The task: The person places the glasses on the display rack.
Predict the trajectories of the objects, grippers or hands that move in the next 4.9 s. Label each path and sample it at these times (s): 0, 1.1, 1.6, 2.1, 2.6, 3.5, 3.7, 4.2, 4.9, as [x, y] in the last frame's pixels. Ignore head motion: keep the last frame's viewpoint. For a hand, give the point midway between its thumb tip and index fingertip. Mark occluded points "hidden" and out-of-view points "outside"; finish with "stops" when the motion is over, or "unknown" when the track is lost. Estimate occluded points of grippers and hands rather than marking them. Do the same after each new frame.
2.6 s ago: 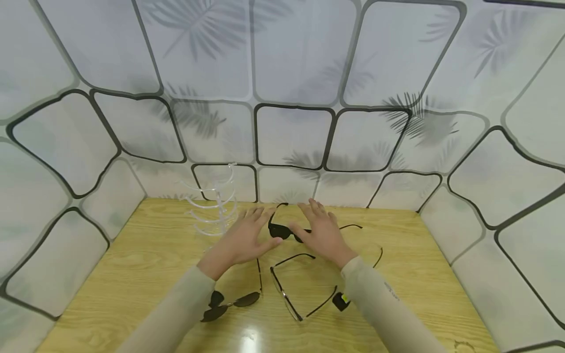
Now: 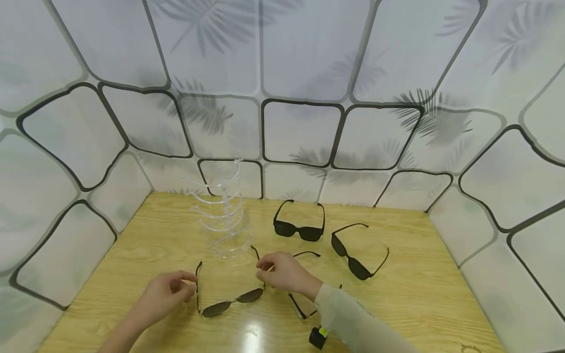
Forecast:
thin metal-framed aviator sunglasses: [234, 301] [233, 295] [235, 282] [237, 270] [238, 261] [234, 249] [233, 246] [233, 239] [232, 233]
left hand: [198, 283] [202, 283] [202, 270] [203, 261] [204, 251] [202, 242] [202, 238] [201, 234] [201, 232]
right hand: [256, 270] [258, 269] [260, 254] [261, 239] [260, 233] [256, 223] [255, 221] [254, 217] [253, 215]

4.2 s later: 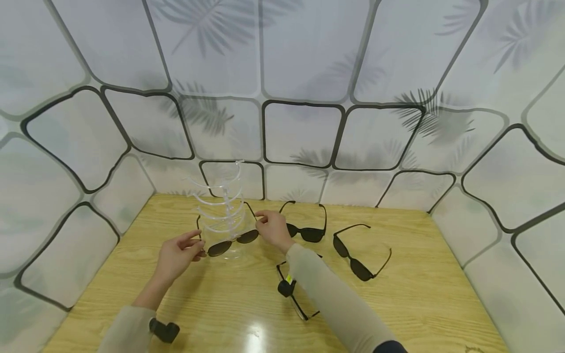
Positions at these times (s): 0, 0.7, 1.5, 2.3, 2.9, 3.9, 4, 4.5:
left hand: [203, 236] [203, 234] [205, 234] [206, 234] [204, 236] [239, 255] [242, 256] [259, 255]
right hand: [256, 218] [254, 216] [255, 215] [254, 215] [253, 216] [280, 236] [283, 238] [303, 260]

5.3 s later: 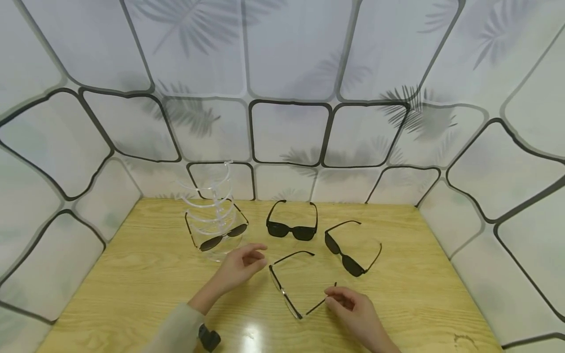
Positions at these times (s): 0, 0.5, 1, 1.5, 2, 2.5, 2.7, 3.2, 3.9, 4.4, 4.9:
thin black-framed clear eyeglasses: [282, 292] [282, 292] [282, 292] [283, 292] [282, 295] [280, 298] [281, 296] [279, 288] [275, 276] [266, 270] [255, 265]
left hand: [267, 254] [274, 258] [278, 264] [278, 265] [275, 269] [268, 272] [265, 272] [260, 269] [249, 268] [238, 267] [227, 264]
right hand: [324, 293] [322, 299] [317, 302] [315, 303] [315, 300] [314, 295] [314, 291] [310, 274] [301, 253] [289, 243] [277, 235]

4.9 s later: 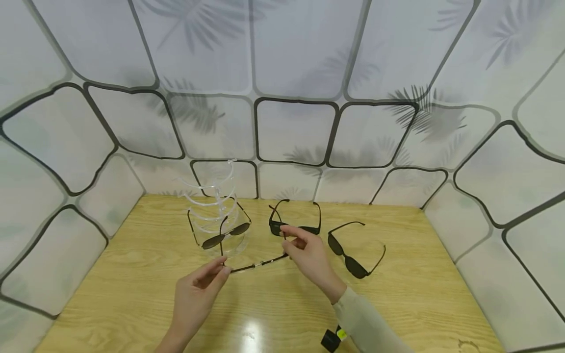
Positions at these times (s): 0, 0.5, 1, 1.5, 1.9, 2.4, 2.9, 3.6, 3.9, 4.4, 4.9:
thin black-framed clear eyeglasses: [258, 265] [247, 259] [238, 250] [234, 240] [231, 235] [229, 228] [226, 223] stops
left hand: [229, 264] [217, 261] [209, 252] [206, 242] [205, 239] [203, 232] [201, 225] stops
right hand: [281, 235] [268, 229] [258, 221] [253, 213] [250, 208] [246, 204] [245, 199] stops

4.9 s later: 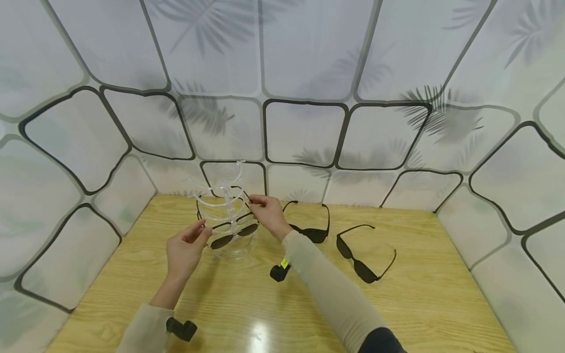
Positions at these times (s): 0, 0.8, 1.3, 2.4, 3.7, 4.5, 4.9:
left hand: [208, 224] [209, 226] [212, 234] [263, 235] [280, 220] stops
right hand: [250, 201] [253, 200] [266, 198] [316, 222] [325, 232] stops

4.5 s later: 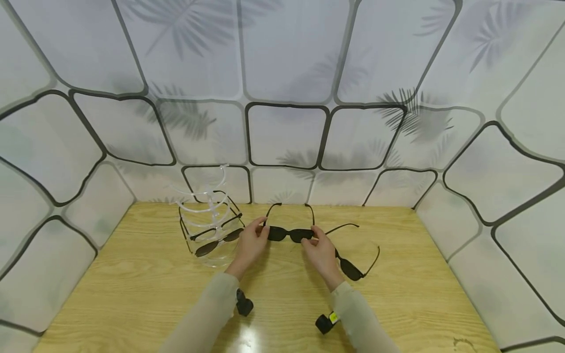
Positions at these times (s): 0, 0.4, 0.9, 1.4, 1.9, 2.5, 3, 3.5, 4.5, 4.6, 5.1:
thick black-framed sunglasses: [290, 233] [289, 232] [289, 232] [292, 235] [290, 238] [287, 240] [281, 243] [272, 244] [246, 239] [244, 237] [232, 229]
left hand: [269, 221] [269, 221] [269, 223] [269, 227] [266, 230] [260, 234] [253, 240] [242, 247] [212, 244] [210, 242] [199, 232]
right hand: [307, 232] [308, 229] [311, 226] [315, 225] [314, 222] [310, 220] [302, 217] [290, 216] [264, 210] [263, 208] [252, 201]

